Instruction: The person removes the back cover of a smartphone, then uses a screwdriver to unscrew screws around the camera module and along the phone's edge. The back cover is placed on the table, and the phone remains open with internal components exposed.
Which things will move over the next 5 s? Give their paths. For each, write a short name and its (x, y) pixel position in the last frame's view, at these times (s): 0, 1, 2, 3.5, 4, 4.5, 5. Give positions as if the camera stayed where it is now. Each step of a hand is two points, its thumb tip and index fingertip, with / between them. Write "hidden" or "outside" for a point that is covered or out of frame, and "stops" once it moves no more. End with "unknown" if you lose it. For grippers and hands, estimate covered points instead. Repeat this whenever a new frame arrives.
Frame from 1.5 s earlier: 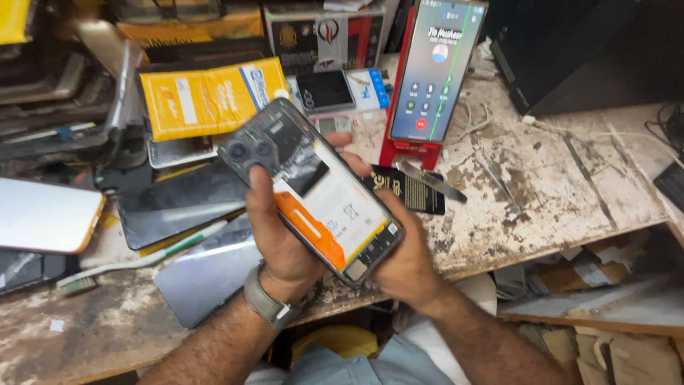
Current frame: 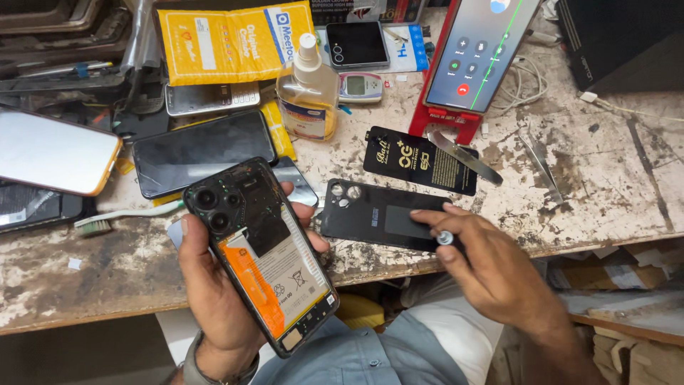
opened black smartphone with orange battery tab: (262, 255) (266, 282) (345, 217) (337, 267) (339, 268) (349, 303) (342, 296)
black phone back cover: (385, 215) (389, 238) (401, 231) stops
small silver screwdriver: (445, 237) (458, 258) (432, 197) (416, 221) (423, 223) (420, 243) (434, 234)
left hand: (184, 220)/(283, 188) (184, 247)/(290, 207) (306, 139)/(390, 166) (302, 191)/(376, 206) (303, 193)/(376, 203) (319, 219)/(398, 244) (304, 210)/(382, 210)
right hand: (435, 246)/(437, 229) (452, 265)/(450, 250) (436, 210)/(452, 195) (422, 233)/(433, 207) (424, 232)/(439, 218) (420, 255)/(430, 241) (434, 243)/(451, 231)

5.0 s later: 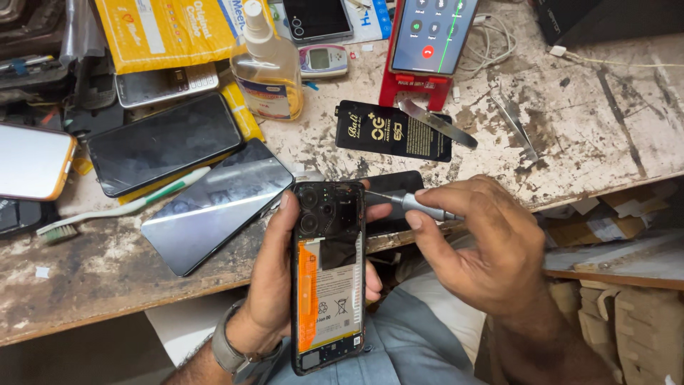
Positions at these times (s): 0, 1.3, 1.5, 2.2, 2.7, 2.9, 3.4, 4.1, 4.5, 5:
small silver screwdriver: (414, 204) (394, 199) (401, 197) (398, 185) (406, 187) (402, 186) (405, 204) (399, 200) (401, 200) (389, 199)
left hand: (281, 195)/(362, 187) (284, 191)/(365, 184) (293, 197)/(366, 188) (288, 193)/(375, 207) (289, 191)/(366, 191) (284, 194)/(368, 206) (290, 195)/(379, 205) (284, 192)/(383, 207) (296, 198)/(375, 200) (294, 198)/(371, 196)
right hand: (414, 214)/(430, 199) (411, 229)/(408, 207) (408, 218)/(406, 186) (408, 196)/(413, 165) (402, 199)/(418, 165) (408, 199)/(418, 186) (411, 221)/(416, 204) (400, 215)/(415, 197) (398, 205)/(414, 189) (395, 226)/(402, 190)

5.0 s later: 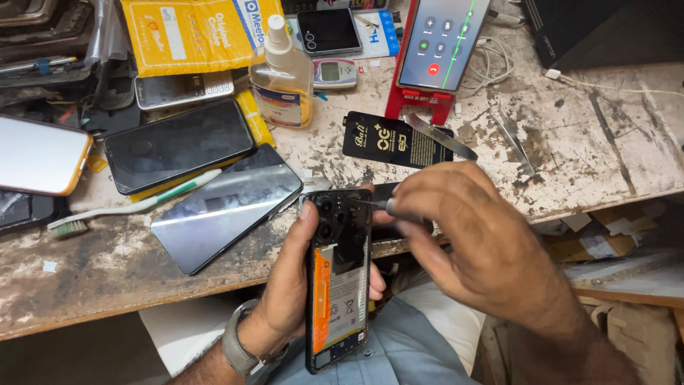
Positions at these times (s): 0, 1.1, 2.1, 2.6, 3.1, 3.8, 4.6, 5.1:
opened black smartphone with orange battery tab: (339, 279) (340, 273) (338, 278) (335, 269) (340, 268) (336, 261) stops
small silver screwdriver: (393, 206) (410, 197) (423, 219) (408, 232) (397, 232) (399, 221) stops
left hand: (299, 204)/(373, 205) (299, 198)/(384, 213) (290, 200)/(375, 197) (284, 189)/(374, 181) (294, 188)/(390, 204) (288, 186)/(379, 202) (288, 181)/(382, 198) (286, 180)/(381, 197)
right hand: (398, 233)/(406, 198) (406, 206)/(419, 174) (423, 229)/(434, 212) (414, 244)/(423, 230) (401, 243)/(406, 222) (400, 236)/(399, 203) (403, 236)/(405, 205) (402, 231)/(411, 205)

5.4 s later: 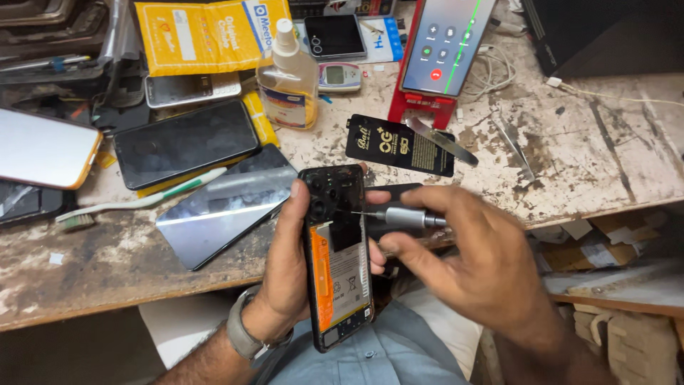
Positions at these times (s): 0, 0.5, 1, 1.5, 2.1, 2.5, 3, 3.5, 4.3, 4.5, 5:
opened black smartphone with orange battery tab: (337, 257) (337, 256) (336, 256) (336, 284) (341, 273) (345, 265) (347, 262) (349, 259) (346, 251) stops
small silver screwdriver: (402, 217) (402, 216) (399, 217) (413, 213) (415, 234) (385, 240) (381, 232) (389, 226) (382, 218) (382, 216) (390, 217)
left hand: (291, 180)/(384, 199) (290, 182)/(378, 197) (289, 177)/(381, 196) (292, 204)/(367, 203) (289, 191)/(378, 190) (293, 188)/(380, 186) (299, 190)/(377, 183) (298, 190)/(377, 188) (296, 180)/(378, 189) (300, 177)/(382, 192) (296, 174)/(388, 202)
right hand: (399, 231)/(408, 196) (402, 223)/(412, 195) (404, 232)/(416, 219) (412, 225)/(417, 211) (417, 244)/(432, 228) (385, 253)/(397, 238) (385, 246)/(393, 232) (386, 242)/(387, 208) (395, 231)/(396, 205) (395, 230)/(395, 205) (401, 232)/(405, 215)

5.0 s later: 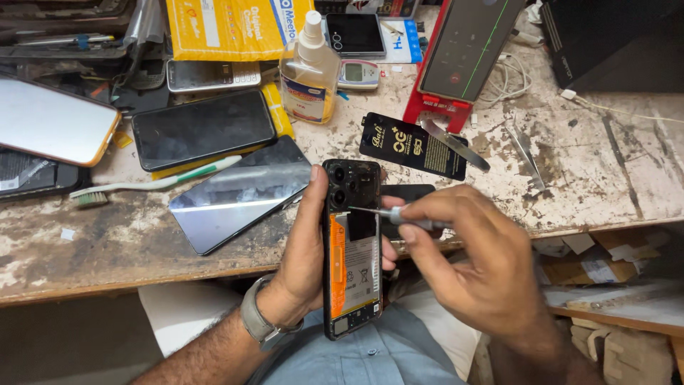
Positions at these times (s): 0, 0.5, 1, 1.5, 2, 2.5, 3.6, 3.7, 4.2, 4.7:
opened black smartphone with orange battery tab: (353, 248) (351, 275) (355, 263) (360, 262) (362, 262) (362, 257) (345, 273) (352, 277) (356, 268) (358, 269)
small silver screwdriver: (400, 216) (416, 219) (395, 238) (387, 234) (387, 232) (392, 221) (438, 208) (417, 217) (408, 219) (390, 216)
left hand: (307, 168)/(396, 202) (304, 192)/(390, 207) (307, 181)/(392, 188) (317, 184)/(399, 197) (324, 184)/(406, 214) (324, 181)/(402, 214) (300, 193)/(380, 203) (305, 194)/(385, 206) (314, 188)/(405, 219) (316, 192)/(398, 241)
right hand: (409, 232)/(415, 215) (420, 231)/(422, 216) (404, 251)/(413, 237) (391, 249)/(400, 232) (395, 254)/(400, 235) (403, 235)/(406, 208) (437, 216)/(444, 203) (426, 225)/(429, 211) (411, 231)/(425, 215) (394, 231)/(406, 214)

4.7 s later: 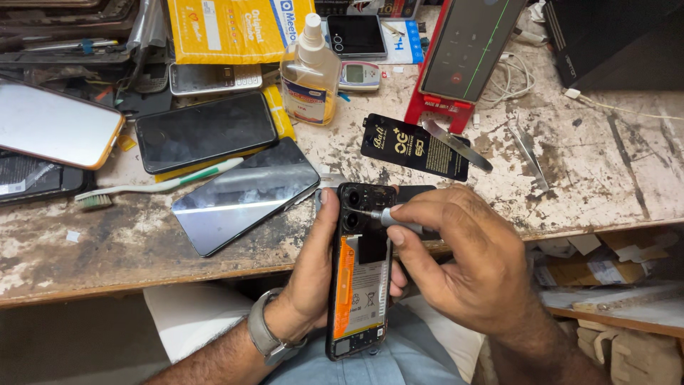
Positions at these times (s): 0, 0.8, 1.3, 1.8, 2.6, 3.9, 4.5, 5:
opened black smartphone with orange battery tab: (360, 271) (365, 270) (365, 269) (365, 268) (355, 281) stops
small silver screwdriver: (391, 217) (403, 214) (401, 213) (404, 216) (441, 223) (402, 215) stops
left hand: (318, 194)/(400, 242) (325, 195)/(403, 233) (327, 194)/(403, 229) (324, 190)/(405, 236) (312, 200)/(398, 213) (306, 205)/(373, 186) stops
right hand: (395, 232)/(407, 215) (402, 235)/(421, 204) (407, 232)/(420, 206) (408, 232)/(426, 207) (445, 238)/(459, 219) (408, 229)/(420, 215) stops

